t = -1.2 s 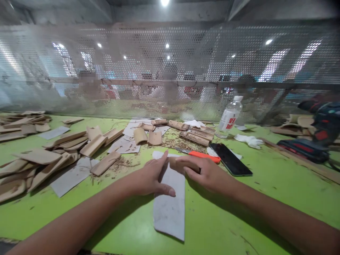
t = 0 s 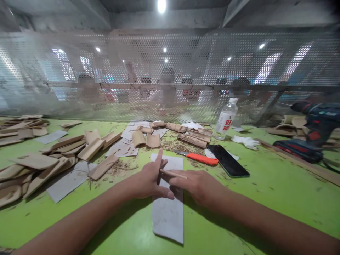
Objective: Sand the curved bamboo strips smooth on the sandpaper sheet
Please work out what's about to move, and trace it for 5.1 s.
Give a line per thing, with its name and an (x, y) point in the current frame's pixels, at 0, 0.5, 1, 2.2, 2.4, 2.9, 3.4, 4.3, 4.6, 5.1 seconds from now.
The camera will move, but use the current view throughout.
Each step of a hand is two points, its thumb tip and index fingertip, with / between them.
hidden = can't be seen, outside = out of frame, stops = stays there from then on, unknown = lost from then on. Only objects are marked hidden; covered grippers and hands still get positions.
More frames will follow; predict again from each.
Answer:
curved bamboo strip: (174, 176) (172, 180) (183, 159) (174, 169) (182, 160) (184, 162) (183, 170) (186, 166) (180, 168) (181, 165)
left hand: (176, 199)/(162, 148) (175, 198)/(162, 148) (176, 199)/(162, 147) (175, 198)/(161, 148) (175, 198)/(162, 147) (173, 166)/(175, 149) (174, 164)/(175, 165) (173, 164)/(170, 165) (176, 193)/(166, 156) (176, 192)/(167, 153)
right hand: (177, 185)/(173, 184) (176, 189)/(170, 188) (186, 155)/(180, 153) (178, 176)/(177, 180) (179, 170)/(178, 175) (188, 156)/(181, 154) (183, 164)/(181, 186) (188, 156)/(181, 178) (179, 171)/(174, 158) (177, 172)/(173, 160)

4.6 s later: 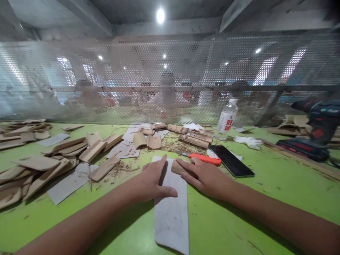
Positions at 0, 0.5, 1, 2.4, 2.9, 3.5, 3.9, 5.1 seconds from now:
curved bamboo strip: (183, 169) (184, 167) (183, 165) (192, 181) (189, 176) (185, 169) (185, 165) (189, 165)
white sandpaper sheet: (172, 205) (172, 205) (172, 205) (172, 205) (172, 205) (172, 205) (172, 205) (162, 208)
left hand: (180, 195)/(169, 157) (179, 194)/(170, 155) (178, 195)/(168, 159) (182, 166)/(176, 181) (181, 167)/(179, 179) (180, 168)/(184, 165) (180, 166)/(186, 155) (180, 192)/(176, 169)
right hand: (182, 173)/(177, 160) (180, 174)/(176, 162) (179, 172)/(176, 162) (188, 165)/(190, 202) (188, 164)/(183, 189) (187, 169)/(184, 178) (184, 167)/(178, 167) (187, 173)/(178, 160)

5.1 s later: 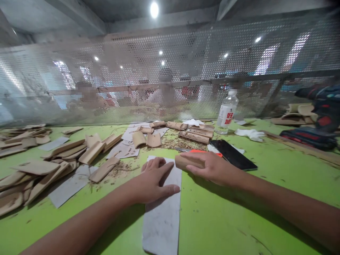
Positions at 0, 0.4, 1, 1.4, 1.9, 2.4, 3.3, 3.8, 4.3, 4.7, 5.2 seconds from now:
curved bamboo strip: (189, 162) (186, 170) (188, 164) (188, 170) (188, 162) (190, 171) (189, 165) (198, 156) (185, 172) (184, 179) (186, 194)
left hand: (180, 189)/(176, 166) (179, 192)/(175, 167) (178, 193)/(175, 169) (178, 193)/(175, 166) (177, 180)/(173, 156) (178, 164)/(178, 172) (176, 164)/(177, 164) (177, 165)/(178, 172) (165, 167)/(172, 164) (168, 173)/(169, 163) (167, 174)/(169, 163)
right hand: (187, 170)/(177, 157) (187, 169)/(177, 157) (190, 174)/(177, 162) (192, 174)/(177, 163) (186, 164)/(180, 153) (186, 161)/(190, 189) (191, 173)/(190, 178) (188, 162)/(187, 166) (190, 172)/(179, 157) (184, 186)/(172, 174) (188, 194)/(167, 183)

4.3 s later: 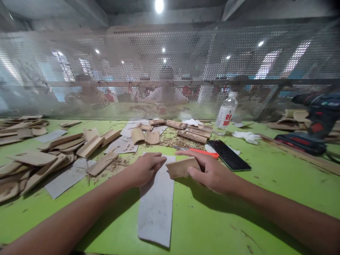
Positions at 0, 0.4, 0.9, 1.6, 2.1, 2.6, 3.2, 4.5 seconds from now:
curved bamboo strip: (183, 169) (181, 175) (183, 189) (192, 155) (194, 152) (187, 166) (186, 168) (182, 184)
white sandpaper sheet: (156, 198) (155, 198) (155, 199) (180, 178) (168, 195) (155, 202) stops
left hand: (164, 163)/(170, 161) (165, 169)/(168, 160) (165, 170)/(167, 160) (167, 168)/(168, 164) (175, 185)/(177, 176) (170, 197)/(170, 163) (170, 205)/(171, 165) (171, 209)/(171, 165)
right hand: (188, 169)/(178, 155) (181, 182)/(170, 170) (184, 189)/(164, 178) (188, 159)/(180, 143) (189, 150)/(182, 143) (183, 166)/(173, 158) (182, 175)/(169, 163) (182, 191)/(166, 182)

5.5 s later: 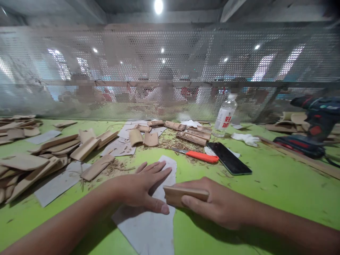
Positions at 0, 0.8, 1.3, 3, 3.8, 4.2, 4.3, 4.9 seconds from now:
curved bamboo strip: (185, 196) (187, 195) (186, 178) hidden (189, 205) (188, 178) (189, 202) (186, 198)
left hand: (170, 216)/(170, 167) (170, 216)/(168, 167) (172, 215)/(168, 166) (174, 225)/(173, 170) (174, 226)/(173, 170) (175, 226)/(174, 172) (175, 228)/(173, 172) (173, 225)/(173, 171)
right hand: (182, 191)/(169, 192) (183, 198)/(184, 209) (180, 188)/(171, 191) unknown

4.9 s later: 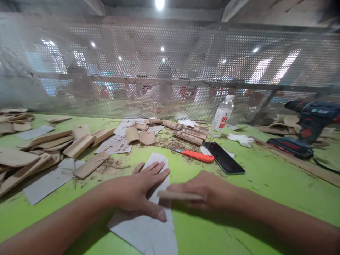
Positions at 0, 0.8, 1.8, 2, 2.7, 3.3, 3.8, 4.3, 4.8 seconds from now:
curved bamboo strip: (180, 197) (191, 164) (182, 172) (181, 179) (179, 184) (180, 187) (182, 207) (183, 216) (179, 214)
white sandpaper sheet: (149, 216) (149, 216) (161, 195) (161, 198) (158, 190) (152, 191) stops
left hand: (166, 224)/(168, 170) (169, 225)/(168, 170) (157, 215)/(162, 162) (159, 219)/(163, 164) (163, 225)/(169, 173) (153, 224)/(163, 170) (152, 231)/(163, 171) stops
right hand: (178, 207)/(165, 203) (189, 161)/(196, 180) (180, 171)/(169, 163) (179, 184)/(164, 169) (179, 193)/(160, 178) (179, 192)/(161, 179) (180, 210)/(160, 202) (180, 210)/(163, 211) (178, 213)/(160, 210)

